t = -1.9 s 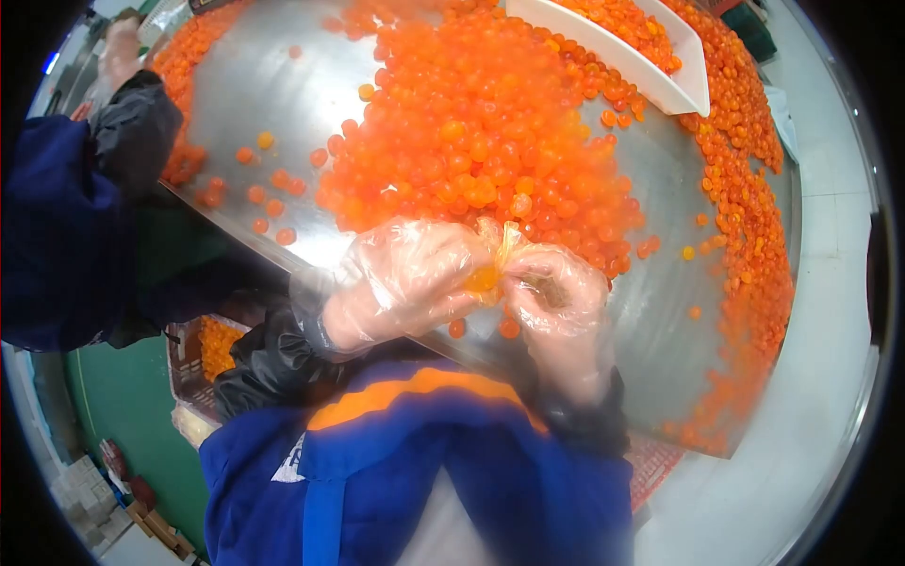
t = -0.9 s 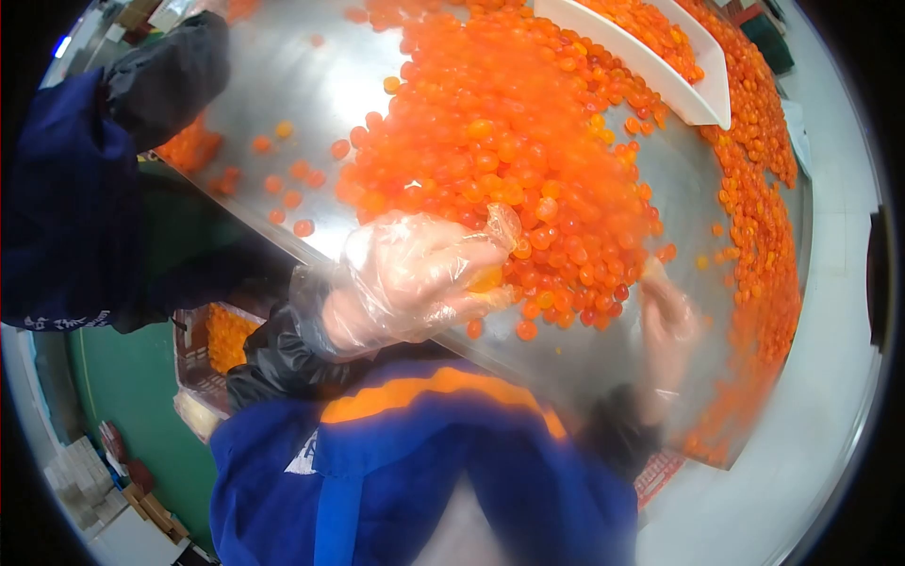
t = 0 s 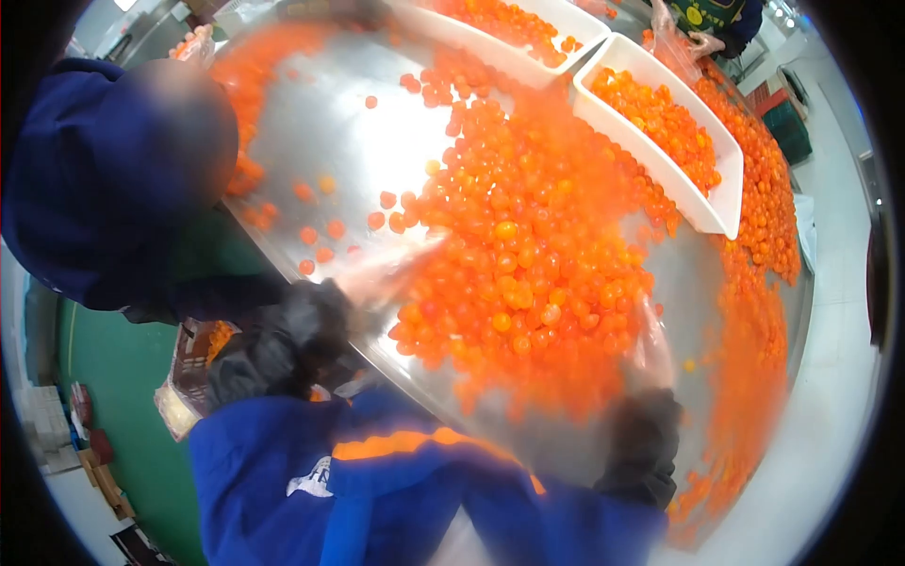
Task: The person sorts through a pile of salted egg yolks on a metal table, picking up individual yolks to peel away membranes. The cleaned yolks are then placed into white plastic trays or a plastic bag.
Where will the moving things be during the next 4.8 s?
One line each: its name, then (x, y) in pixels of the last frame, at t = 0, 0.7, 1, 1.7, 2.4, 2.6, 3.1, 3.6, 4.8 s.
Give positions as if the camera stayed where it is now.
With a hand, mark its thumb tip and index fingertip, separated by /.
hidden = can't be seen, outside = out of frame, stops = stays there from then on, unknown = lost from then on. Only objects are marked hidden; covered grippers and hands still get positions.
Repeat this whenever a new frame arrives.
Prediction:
orange egg yolk: hidden hidden hidden hidden (548, 305) (543, 320) (500, 306) hidden hidden
pile of salted egg yolks: (526, 255) (530, 247) (530, 247) (523, 274) (513, 269) stops
left hand: (408, 284)/(433, 239) (547, 340)/(578, 292) (504, 347)/(535, 294) (477, 155)/(486, 160) (539, 326)/(555, 291) (526, 330)/(544, 301) (490, 322)/(497, 300) (463, 342)/(472, 331) (559, 406)/(548, 406)
right hand: (645, 306)/(623, 285) (576, 333)/(578, 302) (583, 366)/(585, 345) (618, 371)/(612, 358) (582, 332)/(586, 313) (570, 337)/(573, 319) (676, 394)/(681, 384) (628, 561)/(632, 561) (640, 502)/(648, 484)

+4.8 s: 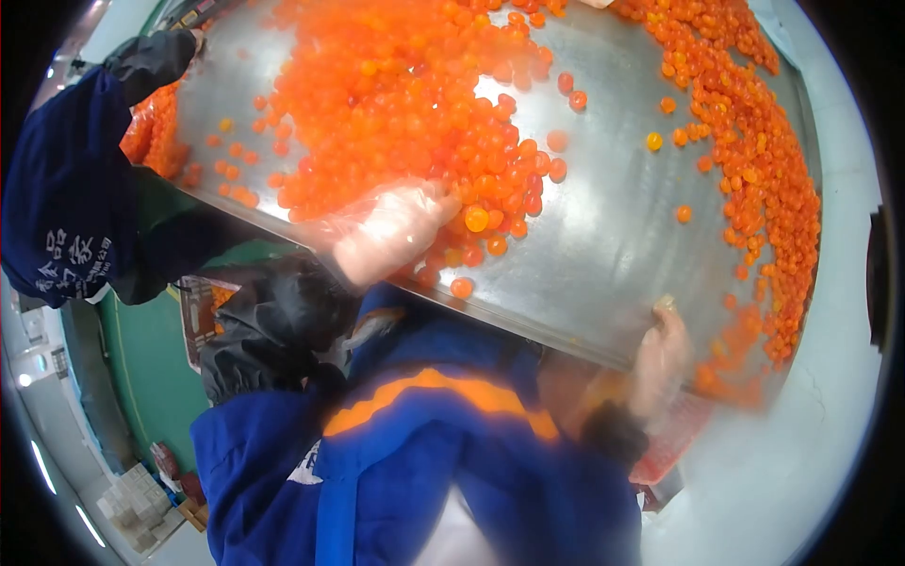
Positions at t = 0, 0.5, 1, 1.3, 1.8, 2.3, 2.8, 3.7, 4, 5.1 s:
pile of salted egg yolks: (403, 120) (403, 120) (403, 120) (403, 120) (403, 120) (403, 120) (407, 79) (400, 95) (378, 60) (387, 71)
left hand: (450, 202)/(452, 213) (451, 244)/(460, 237) (432, 271)/(438, 231) (433, 271)/(443, 243) (340, 212)/(345, 196) (323, 217)/(323, 140) (312, 93)/(320, 85) (402, 261)/(391, 167) (339, 143)/(338, 107) (341, 106)/(348, 90)
right hand: (658, 338)/(661, 310) (609, 282)/(600, 264) (467, 248)/(462, 231) (467, 255)/(460, 242) (707, 388)/(706, 383) (593, 159)/(559, 155) (362, 74)/(380, 34) (459, 164)/(422, 180) (378, 68)/(378, 59) (412, 27)/(407, 16)

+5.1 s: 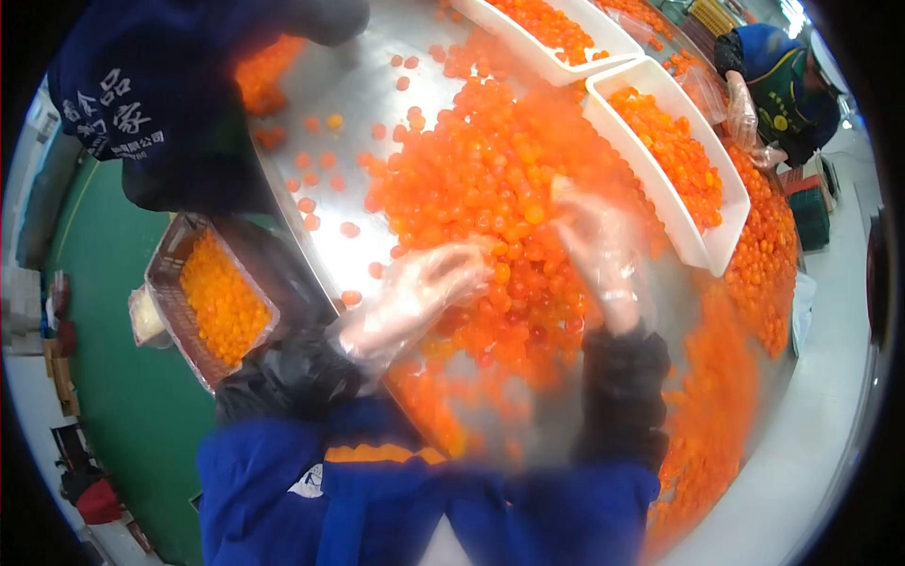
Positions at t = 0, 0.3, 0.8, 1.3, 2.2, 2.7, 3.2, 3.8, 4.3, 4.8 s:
red-orange egg yolk: hidden (521, 328) (496, 403) (472, 398) hidden hidden hidden hidden hidden hidden
orange egg yolk: hidden hidden hidden hidden hidden hidden hidden (425, 382) (454, 408) (455, 407)
left hand: (478, 274)/(486, 248) (515, 327)/(536, 310) (474, 418)/(506, 381) (451, 404)/(479, 380) (404, 359)/(403, 338) (405, 339)/(401, 326) (402, 375)/(405, 362) (424, 402)/(428, 385) (457, 436)/(466, 409) (455, 428)/(461, 410)
right hand: (567, 227)/(571, 213) (529, 346)/(536, 312) (513, 422)/(514, 413) (560, 429)/(565, 418) (542, 503)/(545, 482) (488, 459)/(484, 436) (490, 452)/(484, 428) (520, 441)/(523, 413) (483, 424)/(482, 414) (469, 420)/(471, 410)

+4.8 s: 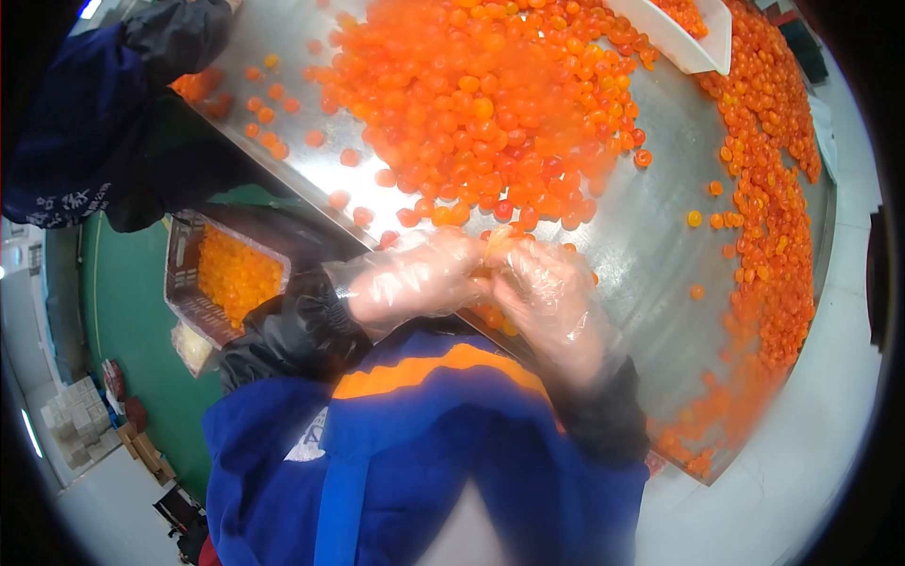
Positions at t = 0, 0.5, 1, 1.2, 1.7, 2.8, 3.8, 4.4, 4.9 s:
pile of salted egg yolks: (484, 106) (484, 106) (484, 106) (484, 106) (484, 106) (494, 53) (485, 61) (483, 12) (490, 71)
left hand: (489, 294)/(491, 273) (496, 272)/(508, 254) (493, 285)/(500, 268) (501, 287)/(503, 260) (511, 292)/(501, 273) (482, 146)/(492, 93) (373, 242)/(397, 172) (396, 109)/(423, 10) (380, 27)/(372, 25)
right hand: (498, 274)/(494, 259) (563, 249)/(567, 232) (554, 263)/(557, 248) (534, 279)/(533, 260) (530, 282)/(529, 271) (665, 405)/(673, 399) (498, 283)/(477, 258) (547, 139)/(534, 113) (698, 286)/(691, 256)

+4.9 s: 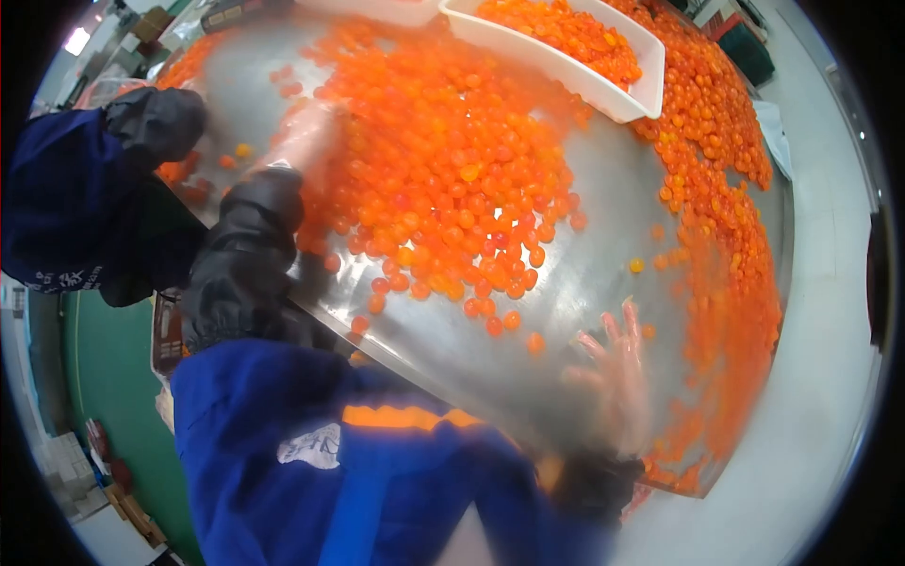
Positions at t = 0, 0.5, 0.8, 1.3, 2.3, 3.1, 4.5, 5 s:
red-orange egg yolk: hidden (422, 235) (419, 257) (415, 275) hidden hidden hidden hidden
pile of salted egg yolks: (431, 163) (448, 175) (448, 175) (448, 175) (448, 175) (448, 175) (448, 175) (445, 149)
left hand: (335, 124)/(328, 120) (423, 243)/(425, 213) (427, 274)/(427, 242) (411, 283)/(429, 260) (353, 230)/(352, 214) (405, 190)/(407, 178) (463, 294)/(471, 268) (422, 186)/(428, 146)
right hand: (628, 335)/(626, 305) (499, 243)/(494, 222) (454, 257)/(449, 230) (435, 275)/(431, 260) (475, 279)/(469, 264) (539, 288)/(541, 277) (581, 317)/(583, 307) (639, 515)/(649, 508)

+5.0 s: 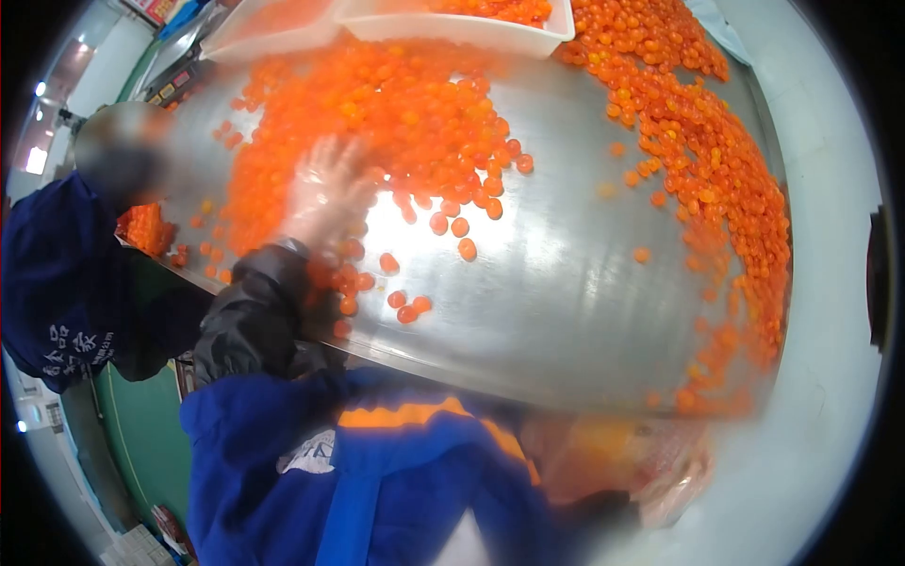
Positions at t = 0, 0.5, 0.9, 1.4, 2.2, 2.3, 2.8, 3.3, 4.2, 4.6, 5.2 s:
pile of salted egg yolks: (368, 141) (367, 129) (317, 120) (315, 138) (297, 144) (283, 156) (297, 148) stops
long heap of salted egg yolks: (700, 149) (700, 149) (700, 149) (700, 149) (700, 149) (700, 149) (700, 149) (700, 149) (716, 173) (716, 175) (716, 188)
left hand: (363, 183)/(357, 145) (510, 177)/(508, 163) (411, 148)/(415, 102) (447, 254)/(471, 218) (240, 154)/(242, 140) (255, 209)/(232, 188) (251, 185)/(237, 178) (538, 158)/(544, 120) (657, 137)/(654, 110) (669, 146)/(673, 123) (690, 160)/(685, 152)
right hand: (693, 455)/(703, 445) (695, 421)/(709, 406) (675, 392)/(684, 373) (675, 387)/(679, 367) (675, 387)/(678, 368) (672, 383)/(678, 366) (671, 378)/(672, 373) (732, 337)/(743, 329) (769, 283)/(767, 281) (752, 250)/(762, 240) (717, 208)/(729, 182)

